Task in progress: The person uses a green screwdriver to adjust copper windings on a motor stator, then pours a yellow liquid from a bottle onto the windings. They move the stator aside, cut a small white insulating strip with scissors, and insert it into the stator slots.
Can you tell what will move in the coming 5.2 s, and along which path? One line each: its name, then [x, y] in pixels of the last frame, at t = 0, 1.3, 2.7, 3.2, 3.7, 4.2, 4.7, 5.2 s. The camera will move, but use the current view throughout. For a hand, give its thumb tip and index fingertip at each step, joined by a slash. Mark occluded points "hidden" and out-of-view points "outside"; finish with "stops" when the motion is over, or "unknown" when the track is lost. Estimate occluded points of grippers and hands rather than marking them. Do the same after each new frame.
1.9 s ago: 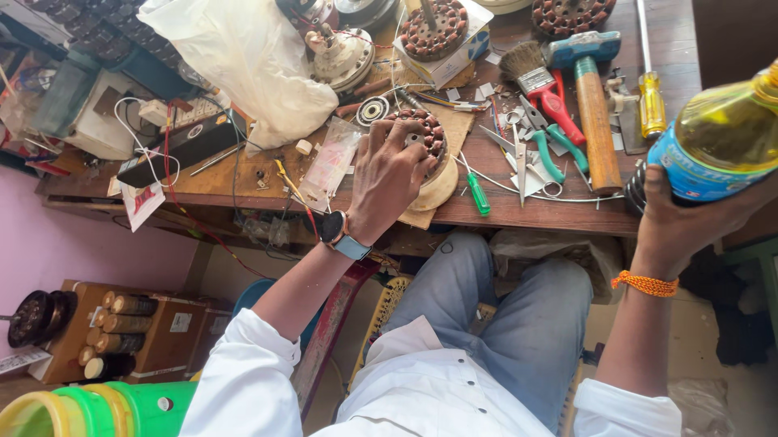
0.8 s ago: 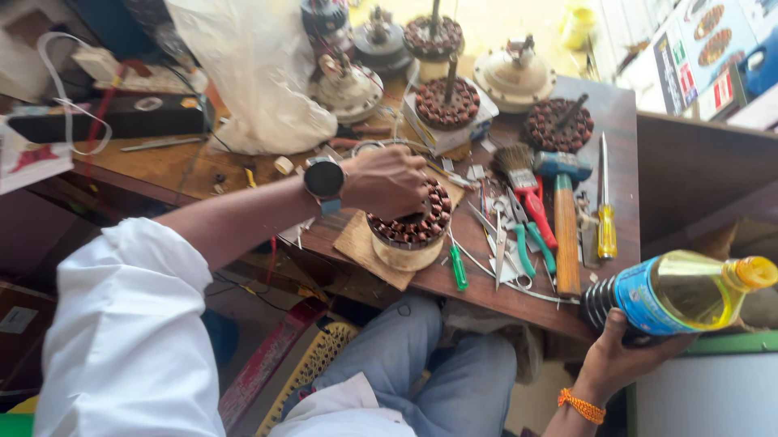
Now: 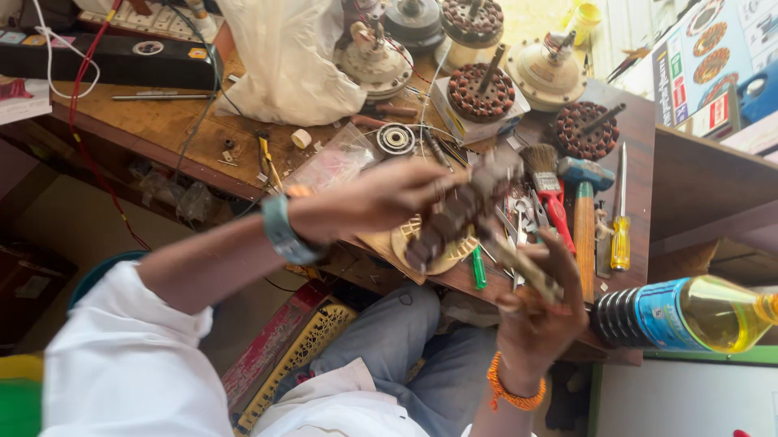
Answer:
copper-wound stator with yellow leads: [462, 209] [430, 219] stops
cream fan motor housing: [546, 70] [546, 70] [546, 70] [544, 73] [541, 78] [540, 69] [518, 56] [620, 135]
left hand: [452, 189]/[460, 203] [336, 217]/[339, 212] [366, 218]/[365, 206] [370, 226]/[368, 215] [369, 220]/[367, 207] [371, 216]/[369, 200] [426, 81]/[429, 77] [449, 45]/[452, 41]
right hand: [499, 285]/[522, 256] [628, 104]/[612, 118] [553, 21]/[572, 19] [558, 37]/[601, 51] [572, 36]/[601, 53] [566, 44]/[598, 69] outside/[596, 36] [672, 57]/[659, 90]

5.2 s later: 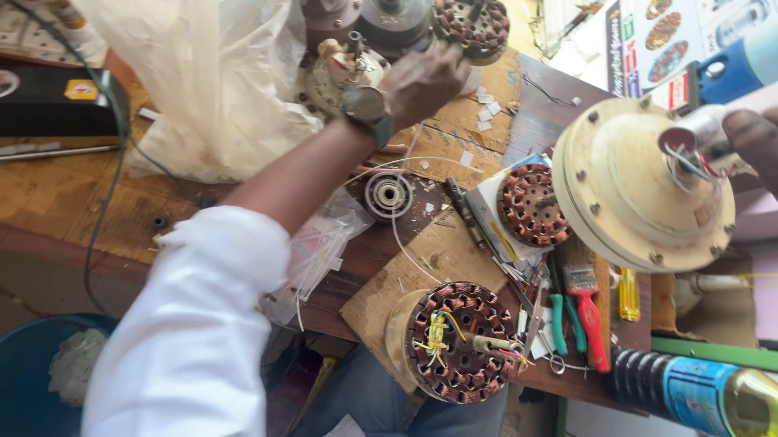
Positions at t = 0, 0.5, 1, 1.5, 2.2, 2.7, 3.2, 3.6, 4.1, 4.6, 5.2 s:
copper-wound stator with yellow leads: [461, 342] [461, 342] [461, 342] [461, 342] [461, 342] [461, 342] [461, 342] [462, 333] [455, 298] [642, 240] [611, 37]
cream plastic spool stand: [404, 334] [404, 334] [404, 334] [404, 334] [404, 334] [404, 334] [404, 334] [404, 355] [401, 319] [537, 250] [548, 82]
cream fan motor housing: [644, 182] [491, 107] [451, 129] [447, 137] stops
red and black twisted wire: hidden hidden [333, 17] [301, 120] stops
brown cardboard piece: [413, 279] [413, 279] [413, 279] [413, 279] [413, 279] [413, 279] [413, 279] [413, 279] [413, 279] [424, 297] [414, 277]
right hand: [722, 108]/[693, 135] [546, 64]/[567, 84] [476, 82]/[507, 92] [542, 119]/[535, 106] [492, 138]/[481, 118] [621, 194]/[610, 163] [573, 376]/[527, 311] [467, 402]/[517, 336] [404, 330]/[440, 300] [538, 259]/[624, 220] [551, 74]/[586, 53]

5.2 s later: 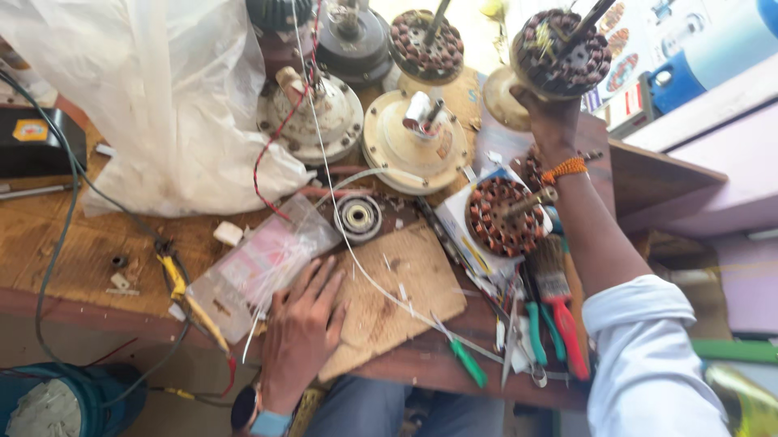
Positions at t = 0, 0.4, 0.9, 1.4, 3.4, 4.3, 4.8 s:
copper-wound stator with yellow leads: [562, 53] [501, 70] [505, 76] [502, 75] hidden hidden hidden
cream plastic spool stand: [508, 97] [465, 110] [470, 114] [476, 116] stops
copper-wound stator with bare shaft: [504, 216] [504, 216] [504, 216] [504, 216] hidden [509, 223] [510, 271]
left hand: [344, 306]/[339, 272] [340, 308]/[336, 276] [348, 312]/[338, 276] [351, 306]/[335, 273] outside [547, 204]/[535, 187] [511, 265]/[521, 251]
right hand: [510, 90]/[540, 69] [474, 109]/[484, 89] [478, 120]/[482, 109] [498, 118]/[502, 118] outside outside [561, 404]/[534, 371]

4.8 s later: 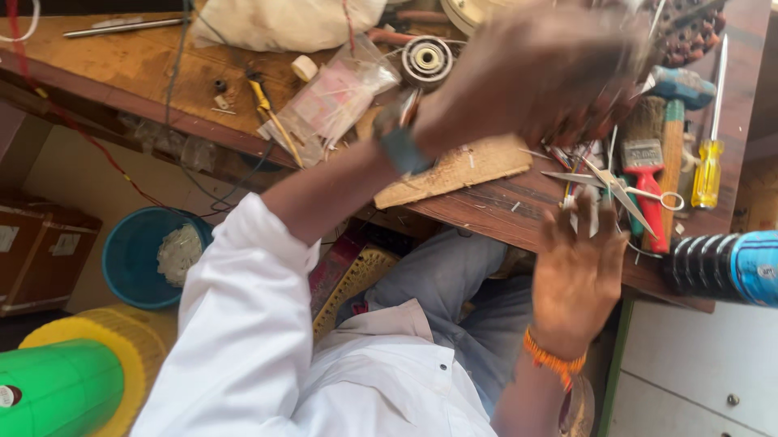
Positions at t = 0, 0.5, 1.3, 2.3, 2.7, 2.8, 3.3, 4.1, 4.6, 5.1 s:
copper-wound stator with bare shaft: [590, 91] [542, 215] [515, 150] [470, 155] [471, 154] [473, 154] [473, 155] [467, 156] stops
steel scissors: [610, 183] [610, 183] [610, 183] [610, 183] [610, 183] [610, 183] [593, 207] outside [709, 410] [651, 381]
brown cardboard piece: [456, 164] [457, 140] [466, 175] [455, 186] stops
long white insulating sleeve: [613, 140] [613, 140] [613, 140] [613, 140] [613, 140] [613, 140] [613, 140] [613, 140] [512, 140] hidden
left hand: [592, 82]/[608, 60] [440, 196]/[459, 139] [431, 195]/[433, 152] [462, 171]/[486, 138] [462, 170]/[479, 138] [462, 170]/[480, 137] [466, 171]/[482, 137] [513, 214]/[525, 187] [566, 202]/[567, 200] [521, 16]/[551, 11]
right hand: [623, 243]/[599, 215] [587, 227]/[576, 203] [507, 173]/[531, 140] [637, 201]/[651, 181] [636, 192]/[627, 137] [629, 199]/[617, 144] [615, 229]/[611, 178] outside [688, 413]/[675, 404] [635, 383]/[638, 365]

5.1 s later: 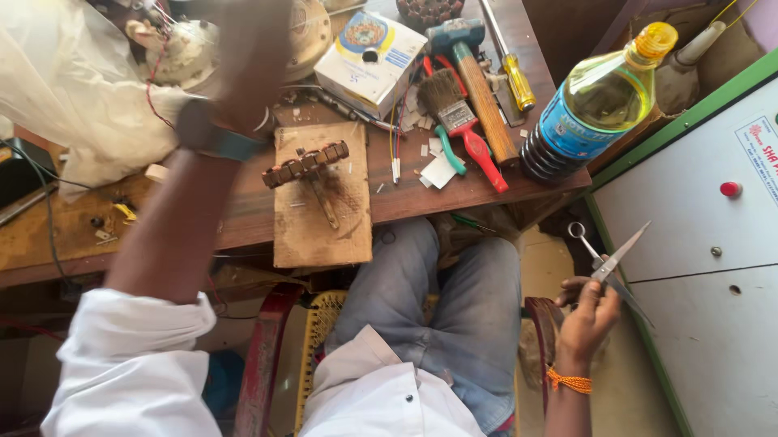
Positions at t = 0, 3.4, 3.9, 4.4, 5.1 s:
steel scissors: [604, 269] [590, 269] [576, 267] [571, 265] [570, 264]
hammer with blue head: [479, 91] hidden [520, 41] stops
right hand: [595, 280]/[592, 262] [582, 280]/[582, 261] [574, 279]/[573, 261] [571, 280]/[571, 262] [568, 282]/[564, 267]

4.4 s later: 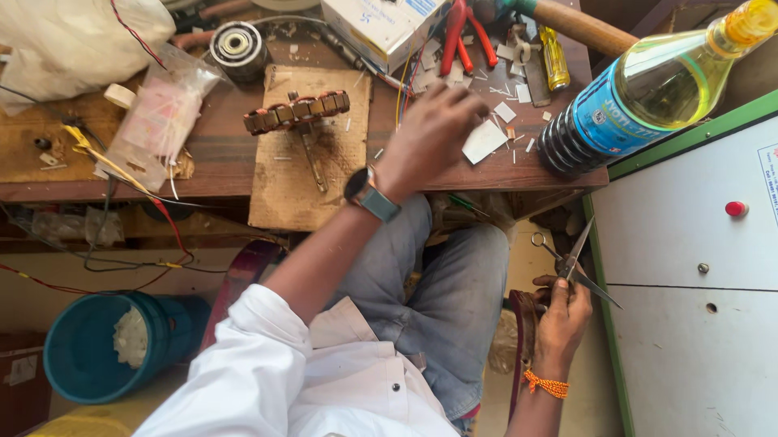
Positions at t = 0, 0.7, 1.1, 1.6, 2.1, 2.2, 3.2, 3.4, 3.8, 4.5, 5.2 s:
steel scissors: [568, 267] [563, 266] [559, 265] [560, 264] [575, 253] [568, 260] [552, 257] [526, 251] [518, 158] [454, 140] [478, 225]
clear plastic packet with pink label: [156, 119] [156, 119] [156, 119] [156, 119] [156, 119] [156, 119] hidden hidden outside stops
white insulation paper sheet: [484, 141] [484, 141] [488, 139] [459, 84] stops
small white insulating strip: hidden hidden hidden hidden hidden hidden [236, 102] [236, 102] [240, 131] [246, 183] [401, 241]
left hand: [470, 128]/[480, 114] [399, 124]/[420, 104] [450, 156]/[478, 125] [481, 191]/[462, 145] [483, 255]/[484, 219] [359, 221]/[346, 188] unknown
right hand: [560, 278]/[562, 260] [556, 280]/[554, 264] [553, 278]/[555, 261] [553, 280]/[554, 262] [574, 263]/[565, 255] [576, 267]/[561, 262] [552, 261]/[540, 255] [530, 254]/[519, 249] [527, 177]/[524, 176] [501, 176]/[500, 177] [465, 256]/[479, 216]

